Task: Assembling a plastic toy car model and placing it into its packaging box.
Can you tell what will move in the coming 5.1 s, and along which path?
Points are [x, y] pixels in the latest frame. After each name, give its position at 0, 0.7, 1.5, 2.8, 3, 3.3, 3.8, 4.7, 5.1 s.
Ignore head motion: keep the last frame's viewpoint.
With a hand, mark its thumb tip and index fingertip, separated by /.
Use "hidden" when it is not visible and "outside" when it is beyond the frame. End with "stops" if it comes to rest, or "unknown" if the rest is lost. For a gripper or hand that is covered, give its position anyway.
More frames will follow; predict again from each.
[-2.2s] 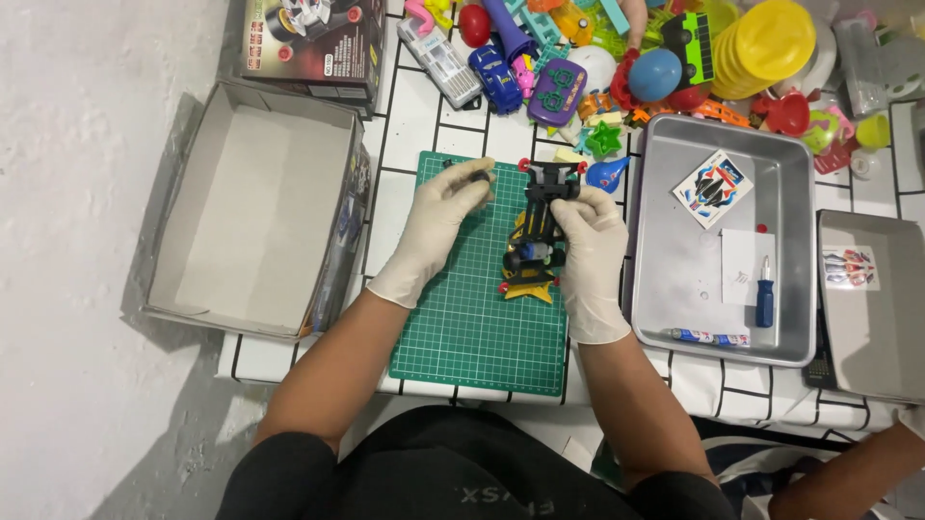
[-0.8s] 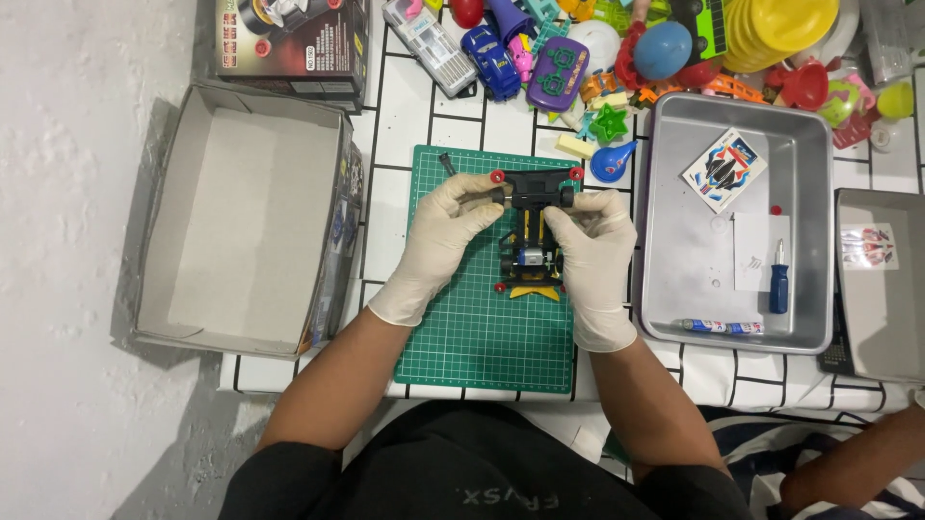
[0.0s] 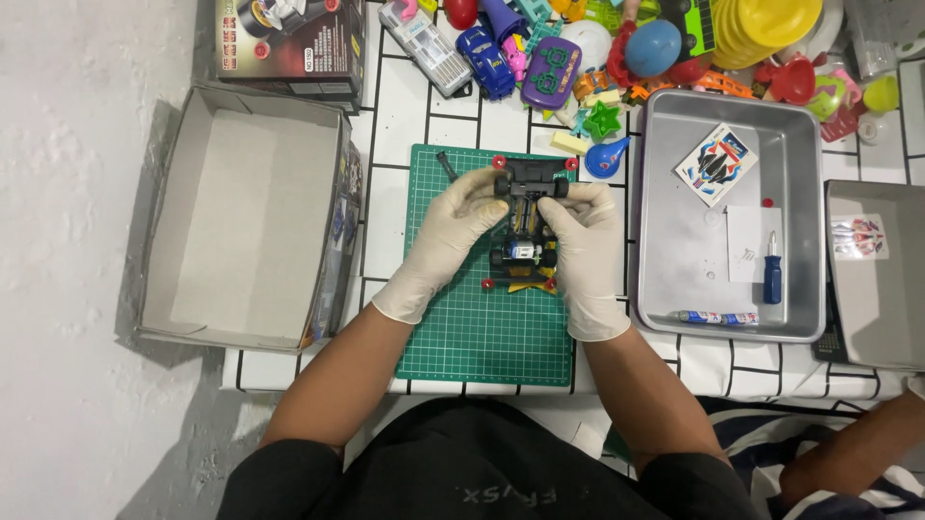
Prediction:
black toy car chassis with red rollers: [526, 224] [464, 175] [503, 218] [505, 241] [502, 251] [507, 265] [513, 299] [499, 298] [493, 291]
yellow toy car body shell: [538, 260] [526, 260] [525, 231] [541, 245] stops
blue and white AA battery: [698, 316] [698, 316] [698, 316] [693, 309] [693, 298] [693, 275] [538, 328] [508, 297] [490, 293]
left hand: [510, 207]/[499, 171] [448, 167]/[465, 160] [492, 207]/[516, 190] [497, 230]/[520, 231] [493, 240]/[514, 231] [497, 250]/[527, 247] [506, 284]/[516, 259] [478, 293]/[493, 264] [475, 284]/[491, 256]
right hand: [536, 199]/[559, 191] [527, 303]/[529, 258] [528, 280]/[540, 263] [693, 318]/[687, 307] [698, 290]/[696, 294] [692, 284]/[690, 277] [534, 336]/[534, 321] [503, 305]/[517, 300] [491, 325]/[489, 307]

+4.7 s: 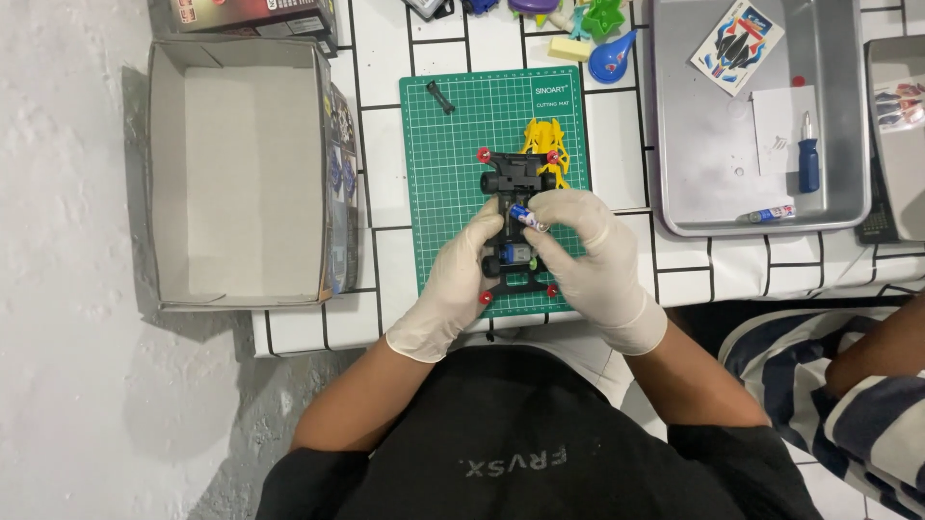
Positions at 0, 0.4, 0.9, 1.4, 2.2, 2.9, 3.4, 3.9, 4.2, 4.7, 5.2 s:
black toy car chassis with red rollers: [516, 224] [508, 217] [512, 223] [509, 209] [522, 192] [524, 188] [526, 195] [528, 200] [532, 210] [533, 218] [502, 133]
blue and white AA battery: [525, 217] [504, 216] [508, 209] [503, 197] [520, 175] [519, 171] [517, 183] [518, 193] [523, 204] [527, 211] [494, 120]
blue and white AA battery: [776, 212] [776, 212] [776, 212] [776, 212] [747, 213] [657, 172] [537, 192] [532, 191] [538, 203] [540, 212] [509, 118]
left hand: [493, 221]/[505, 191] [488, 211]/[501, 182] [484, 215]/[493, 188] [496, 202]/[510, 171] [522, 190]/[521, 157] [526, 186]/[541, 164] [521, 200]/[528, 169] [542, 214]/[544, 191] [549, 218]/[549, 203] [547, 228]/[553, 210] [516, 133]/[511, 98]
right hand: [520, 227]/[534, 217] [511, 249]/[506, 230] [518, 231]/[511, 217] [509, 222]/[508, 214] [727, 190]/[714, 165] [651, 181]/[664, 162] [537, 193]/[544, 177] [532, 190]/[558, 168] [537, 194]/[551, 145] [530, 190]/[547, 165] [537, 91]/[553, 33]

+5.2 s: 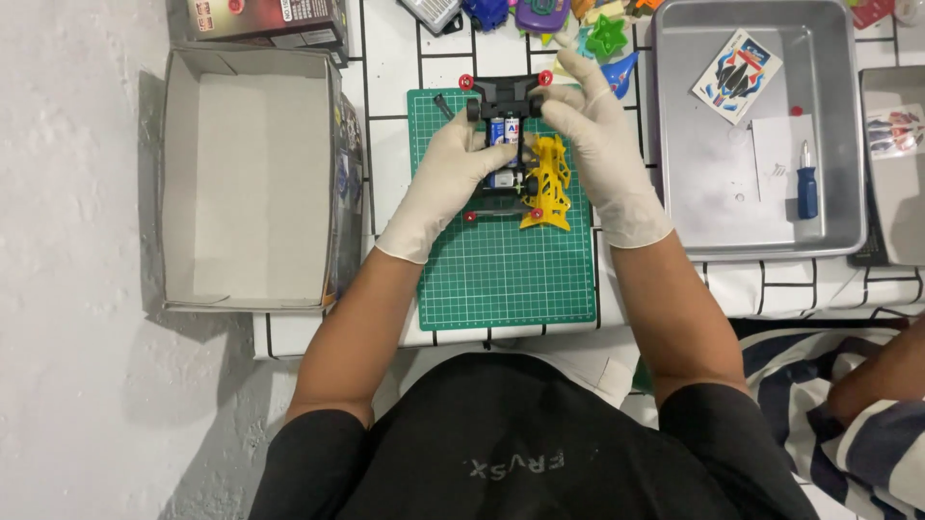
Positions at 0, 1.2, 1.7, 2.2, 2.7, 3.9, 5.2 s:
black toy car chassis with red rollers: [504, 146] [504, 152] [505, 152] [504, 149] [462, 123] [418, 108] [494, 139]
blue and white AA battery: [497, 134] [498, 139] [496, 145] [519, 140] [731, 217] [729, 200] [729, 200]
blue and white AA battery: [512, 133] [510, 138] [540, 134] [555, 153] hidden [790, 195] [790, 195]
small black plastic clip: [444, 107] [444, 107] [444, 107] [444, 107] hidden [473, 98] [494, 126]
left hand: [518, 147]/[515, 113] [501, 153]/[506, 127] [493, 146]/[501, 127] [493, 140]/[510, 123] [450, 123]/[481, 109] [411, 115]/[417, 80] [481, 145]/[495, 108]
right hand: [540, 108]/[557, 52] [512, 153]/[511, 110] [543, 131]/[546, 100] [518, 149]/[525, 150] [727, 189]/[724, 203] [492, 112]/[484, 109] [504, 131]/[502, 112]

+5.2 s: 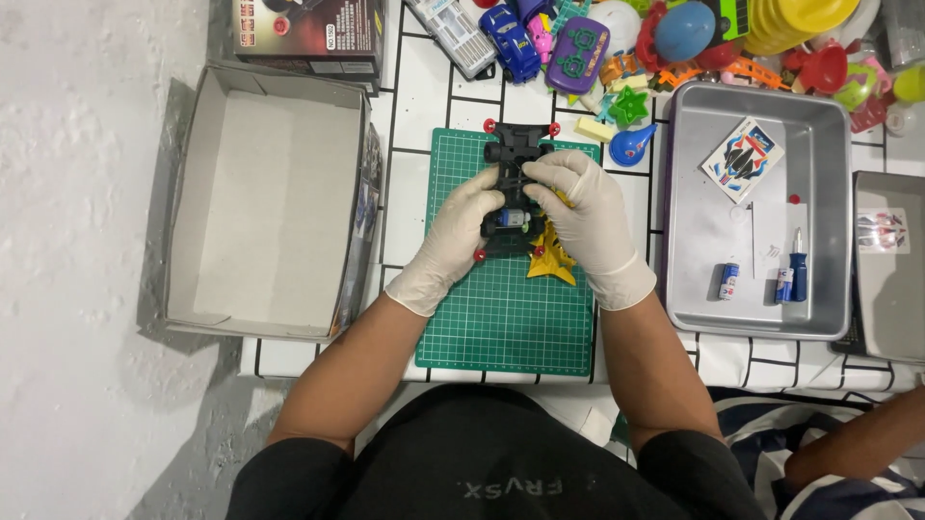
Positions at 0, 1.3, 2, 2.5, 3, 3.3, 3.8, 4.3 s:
black toy car chassis with red rollers: [515, 191] [513, 191] [518, 203] [526, 219] stops
left hand: [501, 195]/[519, 162] [504, 179]/[510, 185] [517, 202]/[531, 191] [523, 210]/[547, 200] [524, 212]/[552, 201] [519, 214]/[545, 199] [519, 207]/[533, 189] [521, 209]/[534, 189]
right hand: [526, 186]/[526, 168] [533, 189]/[534, 175] [543, 181]/[544, 151] [535, 203]/[539, 177] [543, 205]/[541, 180] [548, 208]/[544, 183] [548, 197]/[548, 176] [548, 197]/[546, 177]

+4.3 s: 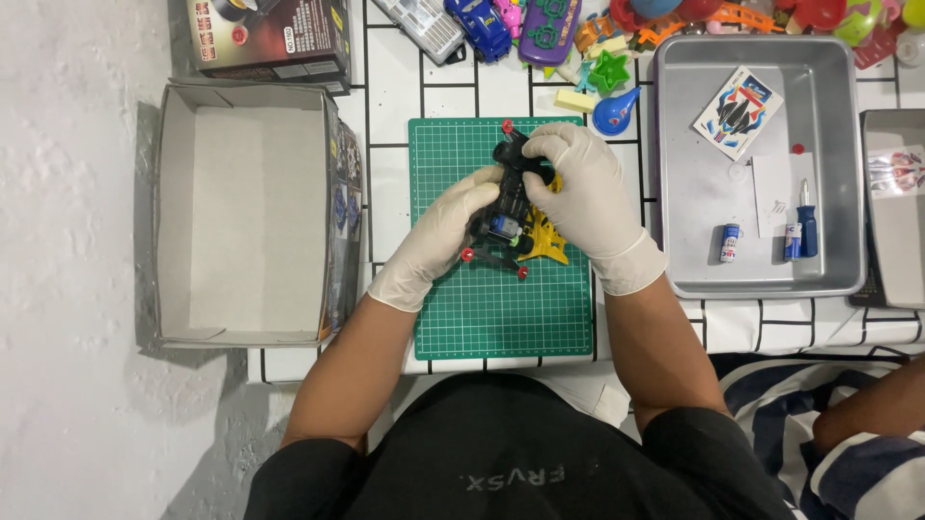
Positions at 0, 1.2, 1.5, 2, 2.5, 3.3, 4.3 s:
black toy car chassis with red rollers: [512, 199] [479, 218] [485, 220] [485, 217] [486, 218] [487, 217] [474, 216]
yellow toy car body shell: [545, 228] [545, 228] [545, 228] [519, 227] [536, 216] [554, 204] [464, 216]
left hand: [498, 189]/[513, 168] [456, 159]/[459, 124] [481, 205]/[474, 136] [480, 205]/[474, 139] [472, 185]/[474, 141] [448, 209]/[439, 184] [474, 233]/[461, 214]
right hand: [529, 174]/[524, 154] [491, 190]/[488, 181] [491, 192]/[488, 183] [544, 204]/[535, 180] [552, 249]/[548, 237] [561, 247]/[552, 234] [511, 256]/[502, 247]

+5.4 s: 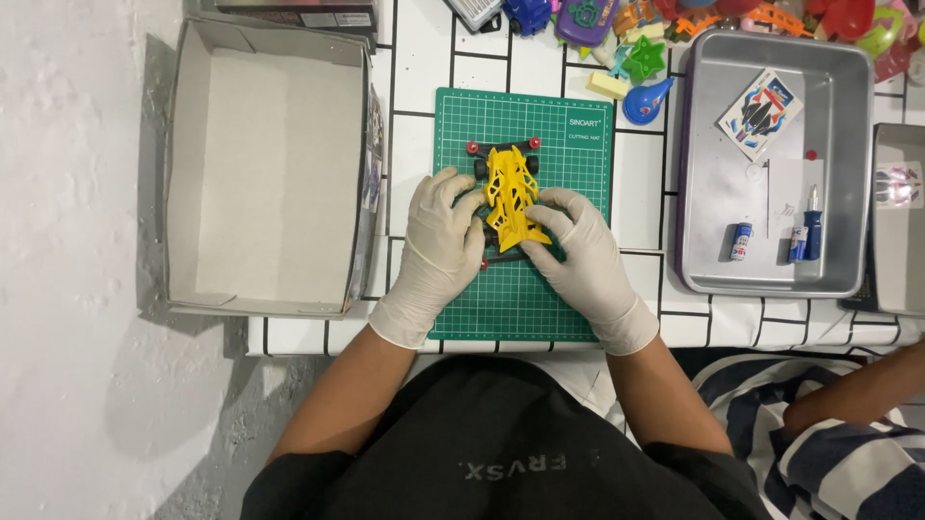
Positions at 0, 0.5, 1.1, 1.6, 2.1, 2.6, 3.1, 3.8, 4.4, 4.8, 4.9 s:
black toy car chassis with red rollers: [499, 202] [505, 192] [524, 145] [522, 142] [519, 145] [527, 144] [531, 147] [525, 134] [541, 152] stops
yellow toy car body shell: [510, 198] [513, 184] [532, 135] [529, 136] [527, 137] [529, 140] [530, 148] [525, 138] [540, 154] stops
left hand: [477, 215]/[481, 200] [492, 200]/[492, 189] [523, 118]/[537, 126] [517, 115]/[534, 131] [508, 119]/[530, 134] [542, 143]/[540, 133] [546, 159]/[539, 144] [545, 152]/[532, 133] [558, 171]/[539, 142] stops
right hand: [528, 241]/[530, 210] [526, 233]/[531, 202] [534, 187]/[549, 157] [536, 184]/[549, 156] [537, 180]/[549, 154] [533, 190]/[547, 159] [531, 195]/[547, 165] [537, 196]/[568, 140] [550, 178]/[557, 146] [549, 175]/[565, 137] [550, 174]/[568, 138]

